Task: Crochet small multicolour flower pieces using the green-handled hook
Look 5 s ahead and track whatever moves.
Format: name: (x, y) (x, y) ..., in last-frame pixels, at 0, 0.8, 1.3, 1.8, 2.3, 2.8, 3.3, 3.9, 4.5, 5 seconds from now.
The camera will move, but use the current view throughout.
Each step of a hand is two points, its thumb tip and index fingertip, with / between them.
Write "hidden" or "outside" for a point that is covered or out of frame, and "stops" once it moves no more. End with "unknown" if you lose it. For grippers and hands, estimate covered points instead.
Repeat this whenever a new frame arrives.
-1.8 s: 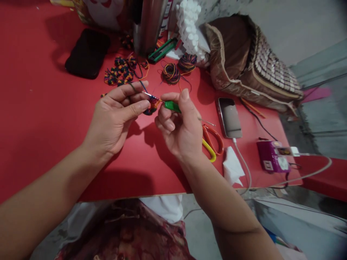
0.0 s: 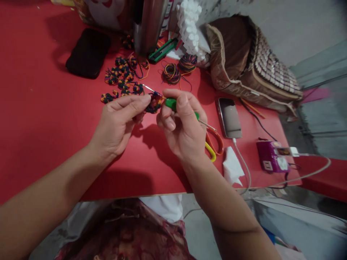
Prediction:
green-handled crochet hook: (176, 106) (189, 98) (175, 106) (183, 103) (176, 108) (173, 113) (173, 110) (169, 106) (173, 108) (172, 115)
small multicolour crochet flower piece: (155, 103) (167, 97) (152, 104) (161, 98) (151, 109) (147, 117) (153, 118) (147, 106) (149, 105) (147, 109)
small multicolour yarn ball: (171, 74) (172, 76) (168, 81) stops
left hand: (153, 95)/(145, 97) (150, 103)/(149, 103) (139, 80)/(151, 77) unknown
right hand: (181, 82)/(165, 92) (200, 70)/(179, 85) (184, 78)/(162, 98) (188, 84)/(176, 93) (190, 85)/(163, 102) (173, 94)/(158, 106) (174, 87)/(157, 106) (172, 90)/(158, 97) (170, 91)/(160, 95) (163, 98)/(152, 102)

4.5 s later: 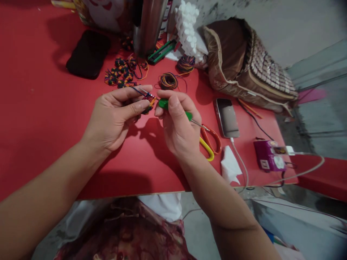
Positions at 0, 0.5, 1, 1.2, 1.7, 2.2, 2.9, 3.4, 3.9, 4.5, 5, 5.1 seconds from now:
green-handled crochet hook: (171, 108) (171, 114) (168, 120) (169, 117) (173, 115) (173, 116) (177, 115) (180, 117) (182, 118) (184, 114) (187, 114) (187, 114)
small multicolour crochet flower piece: (148, 105) (146, 109) (148, 108) (146, 108) (148, 110) (145, 109) (140, 104) (138, 104) (132, 107) (136, 111) stops
left hand: (157, 101)/(149, 89) (153, 105)/(148, 88) (155, 104)/(148, 90) (152, 103)/(146, 85) (151, 107)/(148, 89) (149, 102)/(144, 84) (146, 98)/(140, 80) (144, 100)/(139, 67) (138, 104)/(143, 79) (140, 107)/(149, 85) (138, 109)/(147, 84) (136, 110)/(150, 87)
right hand: (168, 91)/(159, 96) (162, 98)/(151, 102) (156, 113)/(147, 100) (160, 110)/(150, 101) (167, 105)/(153, 99) (167, 108)/(154, 100) (172, 106)/(157, 100) (175, 105)/(160, 99) (176, 105)/(162, 104) (184, 102)/(157, 104) (202, 91)/(165, 107) (205, 90)/(166, 107)

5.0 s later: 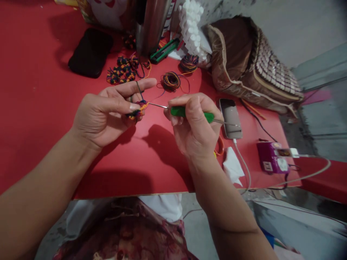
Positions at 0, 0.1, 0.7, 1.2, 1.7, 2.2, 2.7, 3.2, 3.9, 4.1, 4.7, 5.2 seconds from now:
green-handled crochet hook: (191, 114) (191, 114) (178, 109) (175, 108) (176, 109) (169, 118) (170, 106) (173, 111) (177, 113) (180, 113) (189, 111) (190, 112)
small multicolour crochet flower piece: (139, 110) (138, 111) (155, 107) (150, 106) (150, 107) (150, 112) (152, 108) (157, 115) (158, 121) (158, 123) (155, 121) (151, 118)
left hand: (140, 108)/(150, 84) (139, 109)/(153, 86) (162, 109)/(154, 85) (160, 106)/(148, 79) (158, 105)/(151, 82) (157, 109)/(149, 87) (156, 112)/(151, 87) (160, 117)/(158, 89) (158, 121)/(162, 98) (158, 122)/(163, 98) (155, 120)/(162, 96) (151, 116)/(158, 96)
right hand: (207, 90)/(168, 107) (211, 90)/(169, 107) (186, 83)/(162, 95) (169, 92)/(157, 93) (174, 101)/(157, 96) (152, 110)/(145, 105) (172, 85)/(152, 95) (174, 79)/(155, 104) (172, 82)/(163, 109) (175, 79)/(167, 112) (191, 74)/(174, 113) (186, 80)/(167, 111)

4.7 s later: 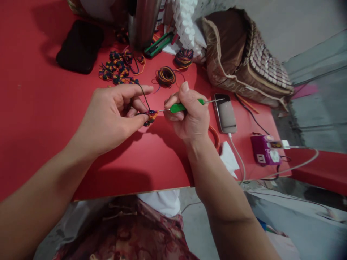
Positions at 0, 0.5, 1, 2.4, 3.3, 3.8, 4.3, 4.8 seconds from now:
green-handled crochet hook: (184, 106) (185, 107) (178, 116) (183, 120) (176, 105) (172, 107) (173, 102) (171, 107)
small multicolour crochet flower piece: (150, 118) (146, 114) (144, 112) (144, 112) (152, 105) (144, 106) (149, 101) (144, 105)
left hand: (150, 116)/(157, 92) (146, 113)/(153, 91) (153, 111)/(146, 93) (151, 108)/(159, 93) (160, 108)/(154, 83) (153, 104)/(145, 74) (158, 105)/(145, 74) (155, 101)/(143, 75)
right hand: (186, 67)/(169, 109) (180, 73)/(162, 107) (164, 93)/(149, 112) (175, 90)/(154, 112) (210, 56)/(162, 101) (172, 81)/(155, 104) (176, 76)/(156, 91) (158, 87)/(149, 95)

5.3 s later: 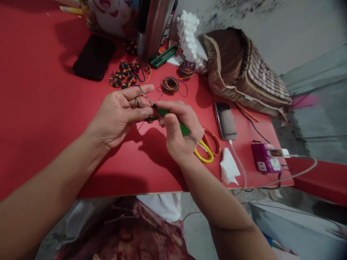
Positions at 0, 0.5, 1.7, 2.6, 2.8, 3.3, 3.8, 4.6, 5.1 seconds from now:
green-handled crochet hook: (175, 121) (182, 120) (181, 111) (177, 112) (179, 109) (175, 109) (171, 122) (185, 114) (190, 115)
small multicolour crochet flower piece: (152, 114) (149, 111) (157, 110) (154, 109) (158, 105) (154, 105) (155, 113) (154, 122) (152, 123)
left hand: (161, 116)/(153, 88) (156, 107)/(151, 83) (165, 111)/(158, 85) (157, 109)/(150, 84) (160, 113)/(151, 84) (157, 106)/(145, 80) (167, 116)/(152, 90) (159, 124)/(160, 96) (157, 126)/(160, 98)
right hand: (165, 110)/(155, 105) (169, 102)/(159, 107) (187, 84)/(165, 100) (180, 86)/(160, 100) (192, 80)/(162, 97) (182, 82)/(156, 98) (161, 109)/(151, 105) (213, 75)/(170, 115) (211, 82)/(168, 115)

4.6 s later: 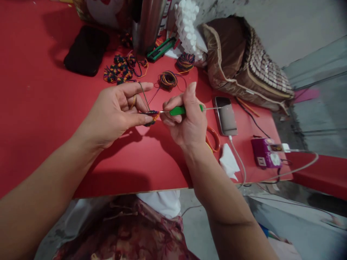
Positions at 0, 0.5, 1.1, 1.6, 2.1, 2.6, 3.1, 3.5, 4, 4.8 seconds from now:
green-handled crochet hook: (183, 110) (189, 110) (182, 116) (175, 125) (169, 137) (177, 130) (184, 118) (189, 112) (178, 107) (172, 106)
small multicolour crochet flower piece: (151, 118) (149, 120) (145, 116) (146, 113) (146, 109) (146, 106) (145, 112) (147, 117) (156, 108) (150, 106)
left hand: (157, 121)/(157, 90) (154, 123)/(157, 93) (153, 116)/(149, 88) (152, 113)/(148, 95) (157, 108)/(148, 85) (155, 104)/(151, 76) (152, 111)/(160, 90) (155, 118)/(166, 91) (164, 111)/(159, 87) (156, 106)/(150, 74)
right hand: (214, 65)/(168, 111) (212, 74)/(166, 111) (184, 81)/(158, 111) (156, 116)/(145, 112) (145, 122)/(142, 111) (157, 117)/(148, 112) (175, 91)/(155, 111) (190, 78)/(166, 108) (211, 74)/(158, 96) (166, 88)/(156, 90)

